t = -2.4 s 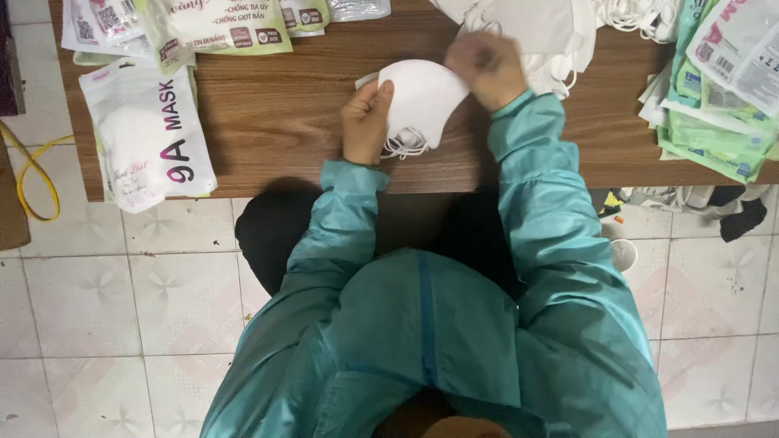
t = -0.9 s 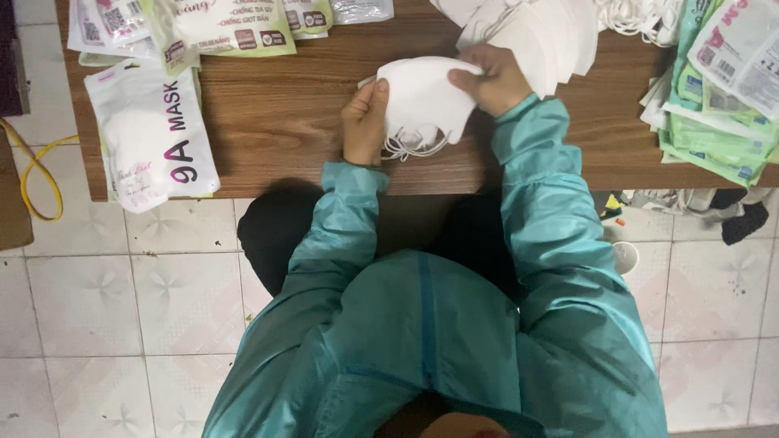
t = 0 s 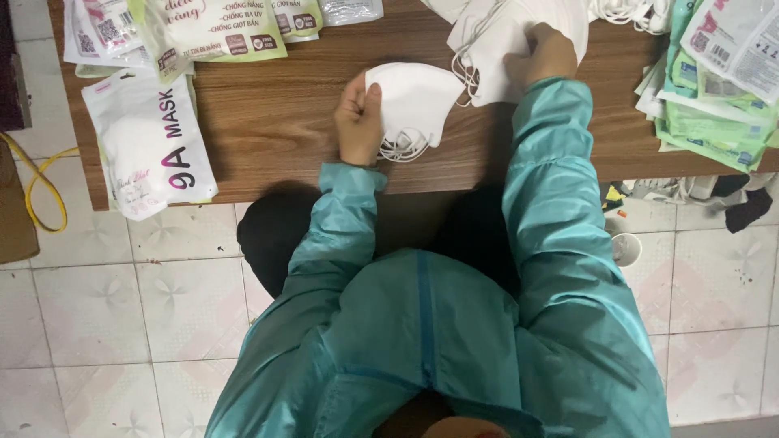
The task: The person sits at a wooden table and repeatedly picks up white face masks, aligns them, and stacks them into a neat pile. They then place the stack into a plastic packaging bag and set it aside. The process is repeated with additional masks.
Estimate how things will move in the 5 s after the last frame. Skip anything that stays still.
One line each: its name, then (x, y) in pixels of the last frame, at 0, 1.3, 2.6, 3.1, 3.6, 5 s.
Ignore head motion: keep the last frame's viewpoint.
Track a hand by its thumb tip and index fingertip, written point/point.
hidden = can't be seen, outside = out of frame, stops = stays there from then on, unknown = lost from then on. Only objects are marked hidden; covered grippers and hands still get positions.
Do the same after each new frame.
stack of white face masks: (411, 105) (410, 111) (429, 91) (409, 95) (378, 107) (323, 65)
white face mask: hidden hidden (527, 40) (489, 67) (437, 105) (321, 64)
left hand: (377, 88)/(374, 71) (383, 92)/(385, 92) (397, 79)/(400, 76) (362, 89)/(364, 74) (347, 99)/(358, 87) (282, 72)/(286, 55)
right hand: (513, 58)/(524, 37) (519, 56)/(545, 25) (524, 68)/(532, 42) unknown

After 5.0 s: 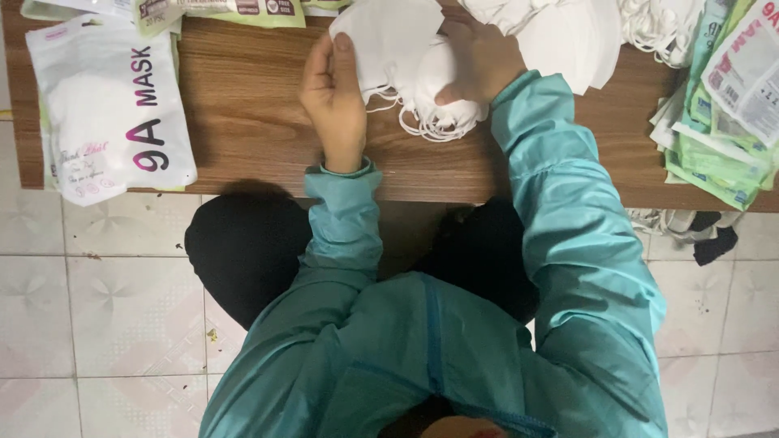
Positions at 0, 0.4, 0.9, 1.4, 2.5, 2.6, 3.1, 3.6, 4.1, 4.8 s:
stack of white face masks: (387, 43) (385, 53) (443, 78) (435, 81) (463, 104) (461, 94) (450, 90) stops
bunch of white face masks: (441, 91) (466, 86) (529, 50) hidden hidden hidden hidden hidden hidden hidden
white face mask: (387, 40) (385, 51) (443, 79) (435, 79) hidden hidden hidden hidden hidden hidden
white face mask: hidden hidden hidden (498, 88) (468, 100) (461, 92) (450, 88) stops
left hand: (340, 43)/(344, 24) (343, 53)/(348, 31) (407, 67)/(415, 54) (411, 68)/(416, 57) (449, 83)/(458, 70) (437, 78)/(444, 64) (424, 72)/(429, 59) stops
right hand: (440, 103)/(441, 32) (463, 90)/(474, 28) (540, 58)/(571, 25) (509, 62)/(523, 58) (474, 69)/(482, 67) (515, 43)/(519, 41) (538, 56)/(571, 40) (536, 56)/(573, 30) (548, 49)/(574, 28) (570, 46)/(581, 23)

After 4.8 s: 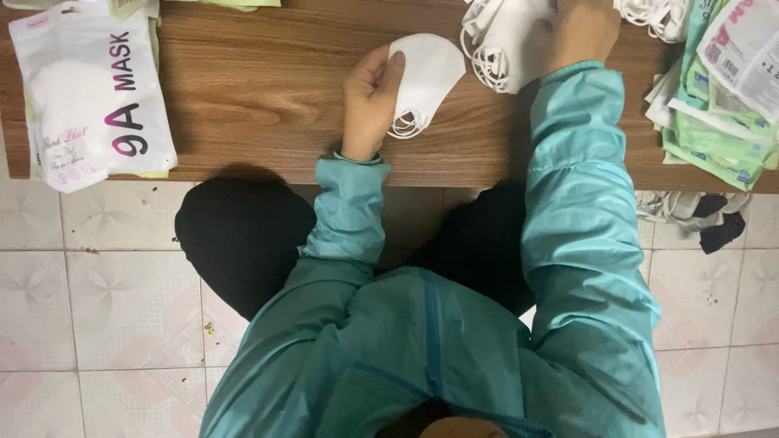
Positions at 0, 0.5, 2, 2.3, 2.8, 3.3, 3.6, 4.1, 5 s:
stack of white face masks: (426, 77) (416, 73) (439, 84) (438, 86) (426, 79) (439, 96) (434, 90) (430, 87) (418, 82)
white face mask: (517, 36) (496, 46) (441, 81) (439, 84) (427, 77) hidden hidden hidden hidden
white face mask: hidden hidden hidden (521, 31) (506, 30) (441, 91) (436, 87) (432, 83) (418, 80)
white face mask: hidden hidden hidden hidden hidden hidden hidden (519, 28) (496, 47)
left hand: (399, 57)/(406, 45) (392, 54)/(397, 44) (409, 71)/(418, 55) (408, 71)/(419, 56) (398, 67)/(409, 53) (419, 67)/(427, 67) (410, 64)/(418, 69) (403, 59)/(406, 85) (394, 54)/(407, 71)
right hand: (554, 28)/(564, 5) outside (519, 38)/(557, 3) (519, 36)/(555, 4) (520, 9)/outside (437, 73)/(446, 64) (470, 33)/(475, 30) (518, 37)/(553, 11) (509, 12)/(525, 12)

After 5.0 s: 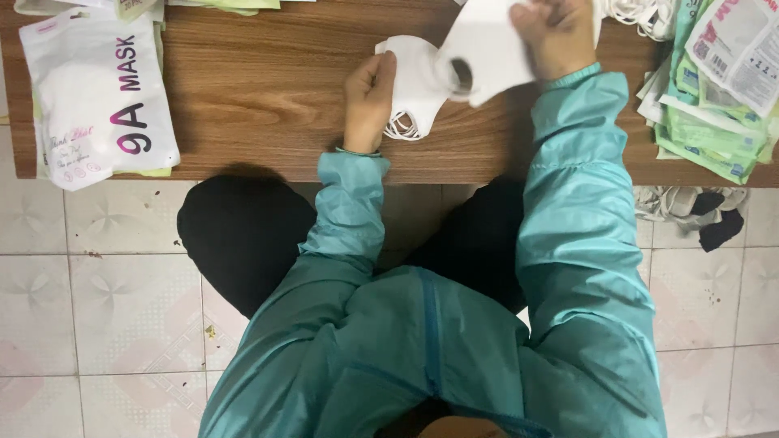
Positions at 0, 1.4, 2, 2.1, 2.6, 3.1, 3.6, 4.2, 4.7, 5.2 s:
stack of white face masks: (414, 83) (425, 86) (430, 78) (431, 79) (425, 84) (431, 87) (428, 81) (423, 75) stops
white face mask: (489, 49) (427, 83) (433, 75) (433, 77) (426, 82) hidden hidden hidden hidden hidden
white face mask: hidden hidden (514, 36) (514, 35) (495, 36) (436, 82) (429, 78) (425, 72) stops
left hand: (390, 56)/(403, 72) (394, 61)/(399, 62) (394, 56)/(405, 55) (392, 56)/(402, 50) (390, 58)/(399, 55) (394, 57)/(407, 53) (392, 59)/(399, 49) (379, 50)/(391, 46) (382, 51)/(396, 50) (381, 51)/(392, 45)
right hand: (500, 14)/(516, 14) (513, 36)/(542, 14) (511, 37)/(548, 16) (516, 32)/(551, 9) outside (441, 59)/(455, 57) (449, 33)/(457, 36) (506, 40)/(540, 16) (509, 37)/(540, 14) outside

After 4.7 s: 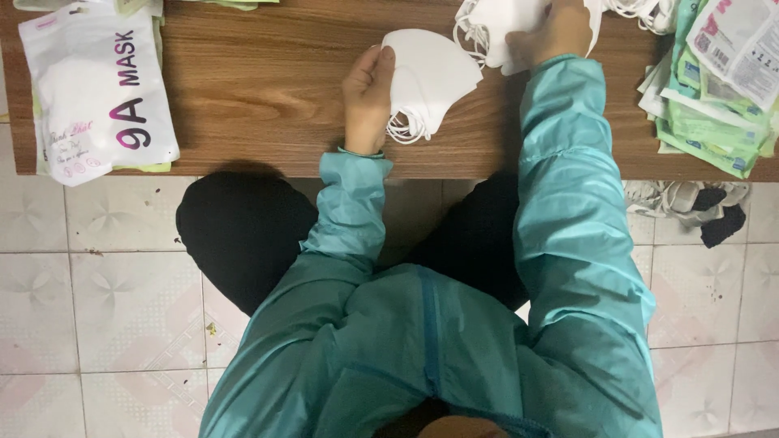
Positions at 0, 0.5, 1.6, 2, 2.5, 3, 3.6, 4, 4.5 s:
stack of white face masks: (430, 78) (425, 77) (430, 78) (433, 78) (438, 80) (421, 87) (416, 62) (372, 60) (364, 37)
small bunch of white face masks: hidden hidden hidden hidden hidden hidden hidden (419, 66) (438, 18)
white face mask: (509, 27) (498, 29) (430, 71) (436, 73) (442, 75) hidden hidden hidden hidden
white face mask: hidden hidden hidden (510, 27) (511, 23) (471, 39) (419, 56) hidden hidden
left hand: (387, 52)/(401, 52) (386, 53)/(397, 47) (405, 64)/(386, 21) (402, 67)/(410, 51) (413, 68)/(420, 54) (415, 60)/(419, 53) (377, 46)/(388, 39) (340, 42)/(376, 28) (330, 25)/(369, 12)
right hand: (514, 38)/(545, 14) outside (435, 61)/(442, 46) (516, 15)/outside (524, 25)/outside (487, 20)/(488, 1) outside/(468, 10) (416, 78)/(437, 16) (448, 25)/outside

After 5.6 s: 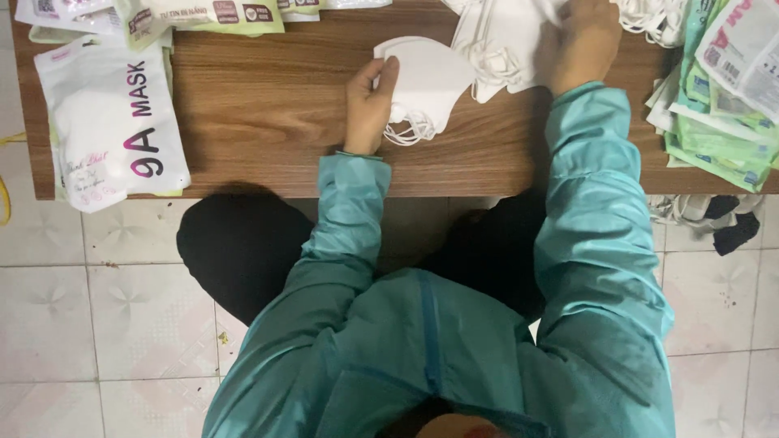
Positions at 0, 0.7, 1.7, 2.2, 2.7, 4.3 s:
white face mask: (526, 30) (433, 78) (432, 85) (430, 79) (430, 78) hidden
right hand: (548, 29)/(564, 17) (452, 54)/(465, 48) (524, 36)/(551, 25) unknown

